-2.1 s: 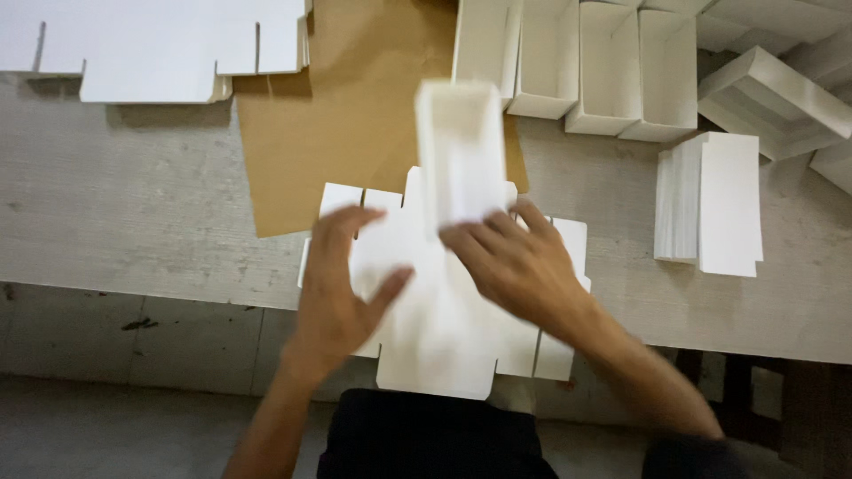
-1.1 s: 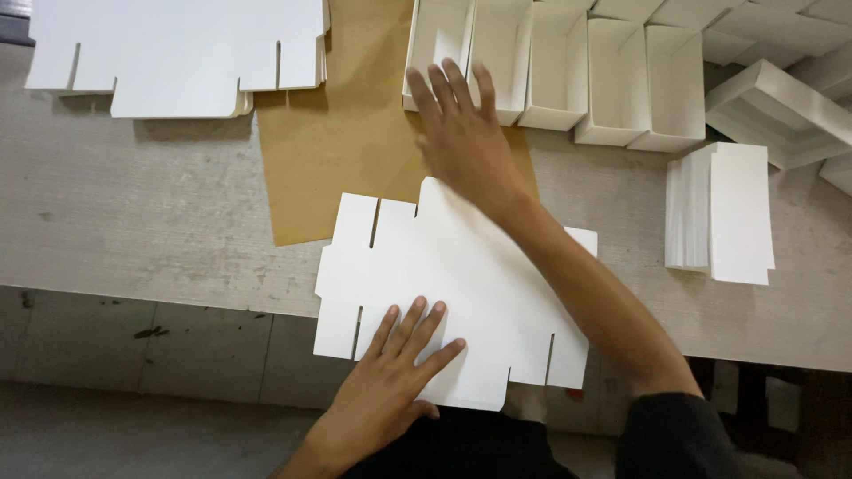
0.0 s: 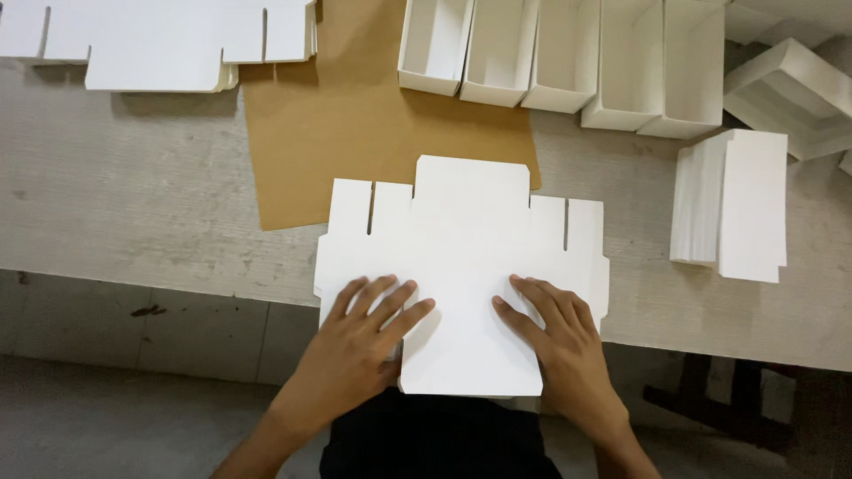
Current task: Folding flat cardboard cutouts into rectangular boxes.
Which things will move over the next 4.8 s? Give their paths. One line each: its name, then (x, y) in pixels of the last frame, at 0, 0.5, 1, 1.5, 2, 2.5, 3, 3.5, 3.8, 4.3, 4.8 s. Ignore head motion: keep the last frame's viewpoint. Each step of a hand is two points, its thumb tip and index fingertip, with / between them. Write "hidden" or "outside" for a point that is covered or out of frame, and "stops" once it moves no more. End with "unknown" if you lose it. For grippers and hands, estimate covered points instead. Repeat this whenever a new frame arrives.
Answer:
left hand: (403, 343)/(429, 304) (410, 321)/(427, 290) (437, 271)/(430, 265) (442, 291)/(435, 266) (439, 294)/(433, 249) (434, 294)/(427, 283) (413, 348)/(417, 331) (440, 313)/(417, 269) (439, 311)/(438, 277) (443, 318)/(448, 282) (426, 294)/(442, 296)
right hand: (512, 346)/(499, 303) (520, 325)/(499, 305) (488, 282)/(495, 234) (448, 303)/(464, 262) (472, 300)/(481, 248) (512, 296)/(517, 290) (535, 344)/(508, 340) (488, 319)/(518, 267) (427, 336)/(462, 277) (502, 338)/(508, 269) (494, 327)/(484, 285)

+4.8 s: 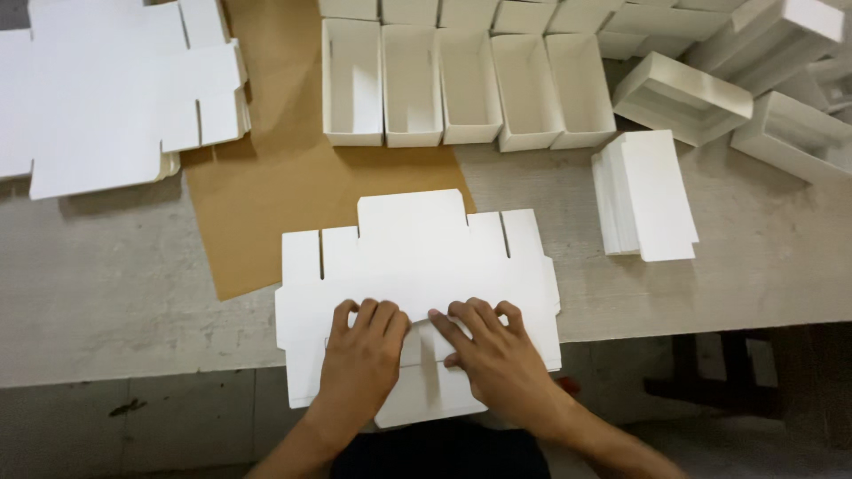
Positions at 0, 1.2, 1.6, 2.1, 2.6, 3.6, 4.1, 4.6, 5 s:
white die-cut cardboard box blank: (418, 301) (417, 302) (406, 341) (407, 303) (399, 289) (402, 292) (409, 283) stops
left hand: (382, 332)/(397, 332) (419, 365)/(405, 317) (354, 399)/(355, 394) (292, 306)/(304, 266) (397, 360)/(391, 280) (394, 334)/(383, 292) (410, 361)/(393, 348) (410, 357)/(401, 316) (405, 389)/(400, 342)
right hand: (454, 352)/(434, 314) (498, 350)/(481, 317) (565, 325)/(572, 266) (504, 409)/(473, 371) (431, 317)/(441, 284) (445, 350)/(430, 262) (432, 362)/(425, 331) (418, 376)/(418, 302) (440, 371)/(439, 350)

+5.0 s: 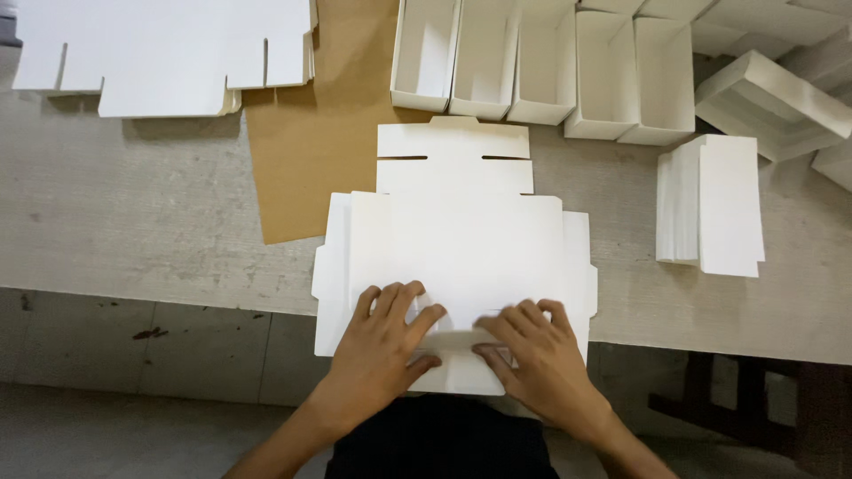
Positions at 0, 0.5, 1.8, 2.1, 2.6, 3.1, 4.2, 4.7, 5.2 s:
white die-cut cardboard box blank: (455, 261) (488, 251) (475, 227) (476, 228) (473, 232) (460, 290) (467, 271) stops
left hand: (435, 359)/(438, 312) (441, 415)/(442, 375) (451, 297)/(452, 294) (431, 311)/(452, 283) (463, 321)/(470, 272) (373, 351)/(361, 364) (409, 311)/(412, 305) (430, 282)/(418, 229) (431, 282)/(406, 229)
right hand: (475, 347)/(477, 326) (475, 432)/(455, 432) (480, 296)/(483, 302) (465, 315)/(460, 283) (560, 318)/(539, 277) (582, 278)/(601, 265) (527, 327)/(509, 303) (464, 296)/(485, 247) (514, 302)/(541, 239)

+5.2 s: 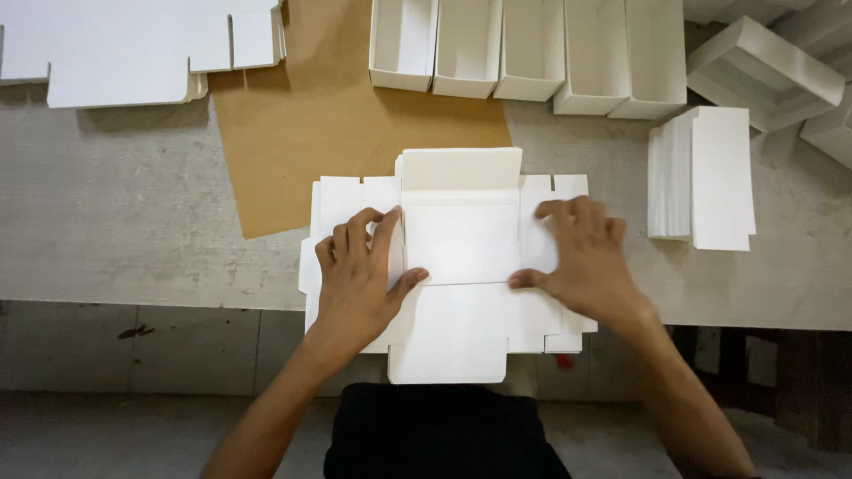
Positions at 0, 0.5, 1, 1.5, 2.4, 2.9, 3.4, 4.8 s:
white die-cut cardboard box blank: (459, 253) (459, 233) (460, 236) (458, 238) (454, 237) (455, 234) (461, 237) (460, 248)
left hand: (424, 270)/(396, 216) (392, 310)/(418, 301) (433, 289)/(399, 277) (429, 284)/(433, 249) (429, 295)/(432, 240) (418, 267)/(430, 267) (434, 301)/(448, 263) (366, 234)/(371, 229)
right hand: (510, 287)/(536, 222) (524, 300)/(503, 299) (495, 287)/(518, 271) (441, 307)/(448, 240) (476, 301)/(474, 248) (475, 285)/(468, 253) (458, 300)/(456, 263) (578, 297)/(528, 287)

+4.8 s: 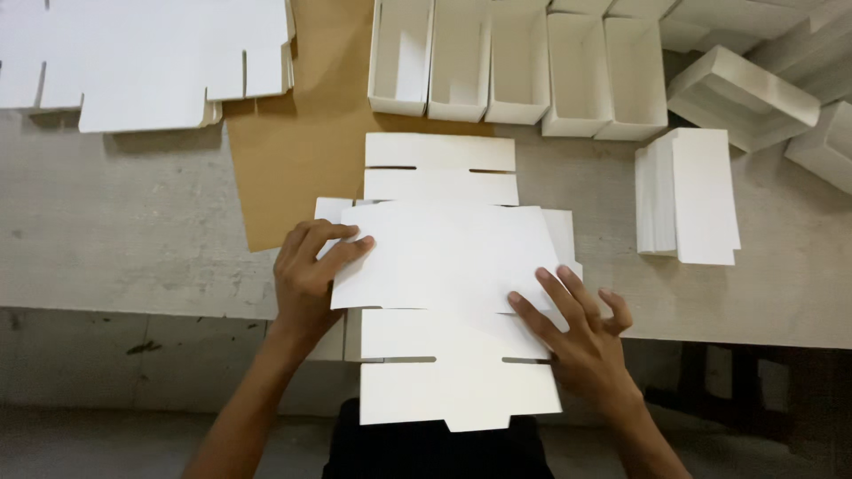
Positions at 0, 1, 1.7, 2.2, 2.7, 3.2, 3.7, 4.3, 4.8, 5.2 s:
white die-cut cardboard box blank: (450, 259) (447, 258) (451, 263) (452, 259) (451, 252) (448, 248) (449, 248) (450, 245) (458, 246) (465, 279)
left hand: (360, 245)/(365, 240) (431, 391)/(452, 325) (429, 284)/(428, 254) (429, 283)/(427, 223) (433, 337)/(423, 340) (433, 320)/(435, 277) (434, 311)/(432, 297) (424, 331)/(440, 297) (448, 337)/(441, 312) (406, 287)/(392, 257)
right hand: (565, 308)/(515, 297) (509, 330)/(499, 316) (450, 318)/(471, 279) (487, 316)/(523, 250) (486, 330)/(490, 336) (449, 337)/(458, 277) (463, 341)/(453, 293) (451, 342)/(450, 301) (477, 355)/(475, 322) (502, 346)/(485, 347)

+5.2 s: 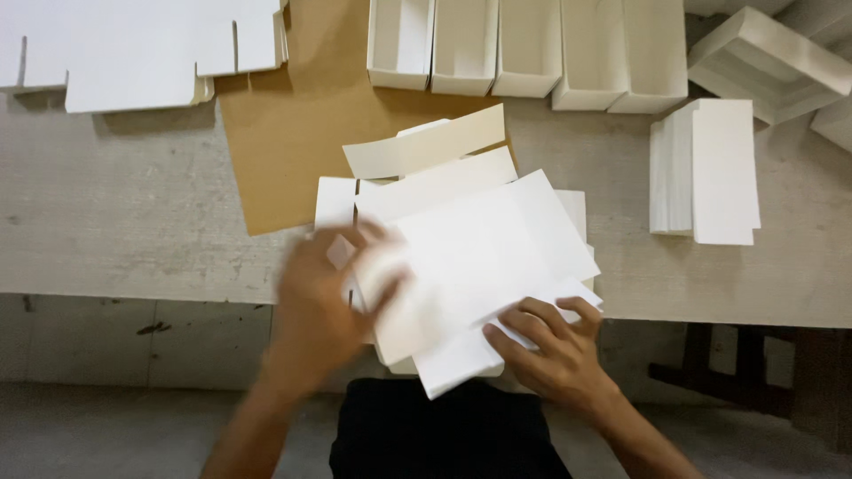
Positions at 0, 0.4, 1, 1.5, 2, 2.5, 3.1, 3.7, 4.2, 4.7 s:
white die-cut cardboard box blank: (469, 263) (478, 249) (469, 252) (463, 255) (458, 256) (456, 253) (456, 252) (455, 249) (455, 247) (460, 232)
left hand: (407, 272)/(392, 242) (391, 171)/(388, 162) (395, 297)/(434, 279) (389, 244)/(405, 252) (382, 295)/(391, 273) (421, 272)/(396, 273) (410, 278)/(420, 272) (410, 289)/(419, 280) (411, 335)/(424, 272) (424, 320)/(432, 284)
right hand: (508, 331)/(489, 333) (504, 316)/(495, 319) (580, 270)/(524, 272) (550, 262)/(506, 261) (542, 277)/(521, 272) (492, 271)/(523, 274) (507, 272)/(490, 273) (515, 270)/(493, 271) (517, 357)/(491, 262) (519, 270)/(498, 259)

